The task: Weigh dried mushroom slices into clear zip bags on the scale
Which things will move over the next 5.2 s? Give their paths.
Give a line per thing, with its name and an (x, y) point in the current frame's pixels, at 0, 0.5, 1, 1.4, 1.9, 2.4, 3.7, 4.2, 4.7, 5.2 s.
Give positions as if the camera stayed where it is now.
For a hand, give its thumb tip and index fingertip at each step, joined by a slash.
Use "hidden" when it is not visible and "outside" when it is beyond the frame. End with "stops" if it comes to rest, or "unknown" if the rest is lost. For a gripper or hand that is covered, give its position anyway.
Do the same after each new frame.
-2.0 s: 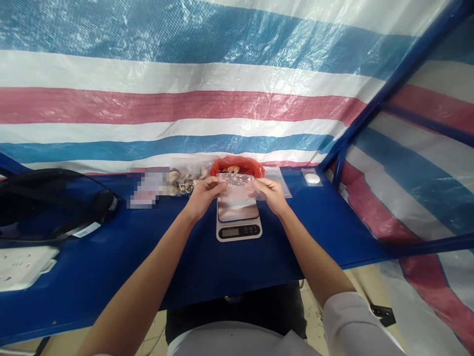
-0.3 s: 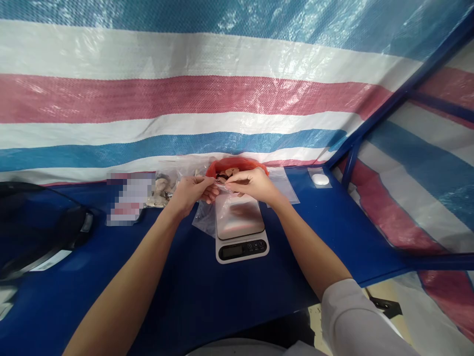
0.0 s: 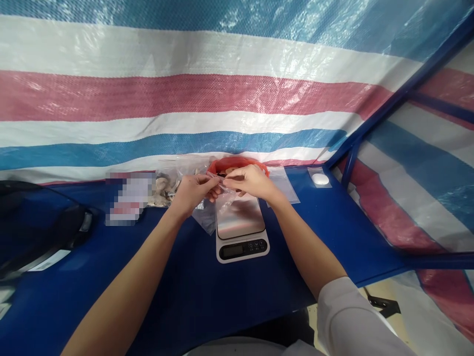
clear zip bag: (216, 206) (223, 195) (229, 190) (227, 187) (228, 191) (225, 189) (195, 190) (197, 191) stops
left hand: (223, 178)/(219, 189) (212, 184)/(205, 195) (243, 201)/(223, 163) (237, 194)/(225, 168) (239, 197)/(227, 170) (237, 191)/(227, 171) (210, 180)/(201, 169) (213, 181)/(204, 170) (213, 181)/(205, 169) (215, 184)/(210, 169)
right hand: (223, 183)/(223, 188) (242, 183)/(242, 190) (238, 182)/(238, 187) (238, 177)/(238, 182) (228, 186)/(232, 193) (228, 182)/(224, 184) (220, 184)/(218, 186) (221, 184)/(218, 185) (219, 179)/(218, 181) (226, 171)/(223, 167)

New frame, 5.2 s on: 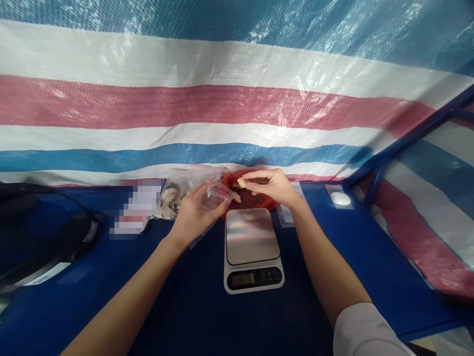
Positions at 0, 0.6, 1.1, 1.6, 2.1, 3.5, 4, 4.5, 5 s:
clear zip bag: (211, 206) (225, 209) (223, 208) (213, 209) (212, 210) (226, 211) (219, 206) (213, 206) (208, 206)
dried mushroom slice: (241, 183) (234, 199) hidden hidden hidden hidden hidden hidden hidden
left hand: (229, 200)/(224, 182) (242, 212)/(237, 188) (239, 208)/(231, 182) (231, 198)/(221, 183) (228, 197)/(218, 183) (241, 213)/(236, 187) (232, 201)/(225, 185) (228, 195)/(220, 183) (221, 191)/(210, 180)
right hand: (243, 186)/(238, 180) (235, 203)/(232, 206) (237, 201)/(228, 198) (240, 194)/(239, 199) (234, 198)/(235, 198) (238, 202)/(232, 210) (252, 186)/(244, 186) (250, 187)/(240, 186) (230, 189)/(226, 193)

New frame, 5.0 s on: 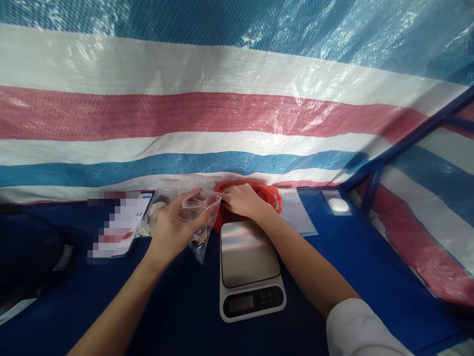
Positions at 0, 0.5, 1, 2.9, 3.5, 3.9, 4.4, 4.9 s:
clear zip bag: (201, 222) (200, 223) (205, 222) (230, 225) (254, 247) (254, 245) (248, 237) (248, 237)
left hand: (215, 206)/(203, 192) (217, 207)/(205, 195) (219, 211)/(208, 194) (246, 231)/(241, 202) (240, 258)/(237, 231) (239, 257)/(236, 231) (214, 261)/(211, 234) (213, 261)/(210, 235)
right hand: (226, 200)/(221, 203) (228, 202)/(228, 204) (228, 210)/(228, 210) (236, 227)/(231, 230) (276, 245)/(272, 237) (286, 245)/(279, 235) (286, 248)/(281, 231) (284, 250)/(278, 229)

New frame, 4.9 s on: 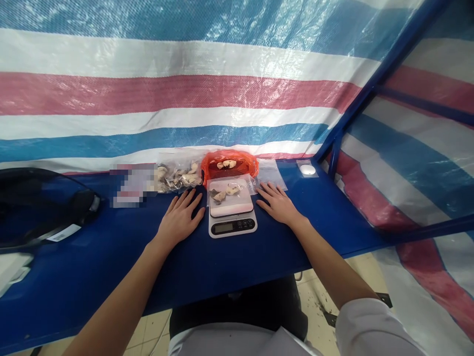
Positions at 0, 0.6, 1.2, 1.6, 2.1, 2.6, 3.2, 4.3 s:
left hand: (202, 209)/(201, 194) (202, 209)/(201, 194) (201, 202)/(203, 191) (216, 200)/(219, 190) (217, 200)/(219, 191) (225, 172)/(226, 166) (226, 166)/(226, 170) (221, 171)/(222, 176)
right hand: (258, 201)/(255, 189) (258, 201)/(255, 189) (260, 192)/(256, 183) (250, 184)/(250, 179) (249, 190)/(249, 185) (242, 173)/(241, 173) (245, 169)/(242, 165) (244, 168)/(242, 175)

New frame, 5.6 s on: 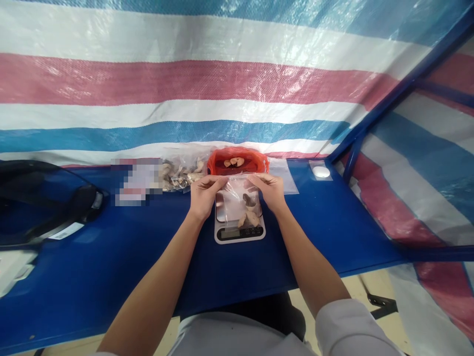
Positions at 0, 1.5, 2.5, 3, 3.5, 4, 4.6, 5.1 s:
left hand: (227, 178)/(225, 180) (236, 179)/(235, 180) (241, 182)/(238, 180) (245, 177)/(241, 177) (245, 177)/(241, 178) (239, 177)/(237, 179) (235, 175)/(234, 178) (239, 177)/(237, 179)

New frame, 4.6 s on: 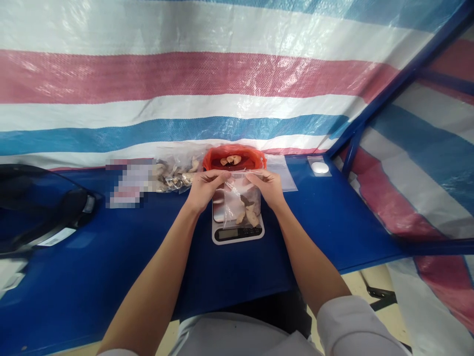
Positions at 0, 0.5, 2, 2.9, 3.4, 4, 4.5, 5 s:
clear zip bag: (241, 201) (242, 201) (213, 168) (169, 160) stops
left hand: (231, 174)/(231, 177) (235, 176)/(233, 178) (173, 165)/(176, 158) (164, 170)/(166, 158) (165, 169)/(171, 158) (170, 171)/(174, 159) (196, 194)/(199, 180) (208, 210)/(209, 195)
right hand: (245, 175)/(244, 177) (246, 175)/(245, 179) (219, 163)/(219, 165) unknown

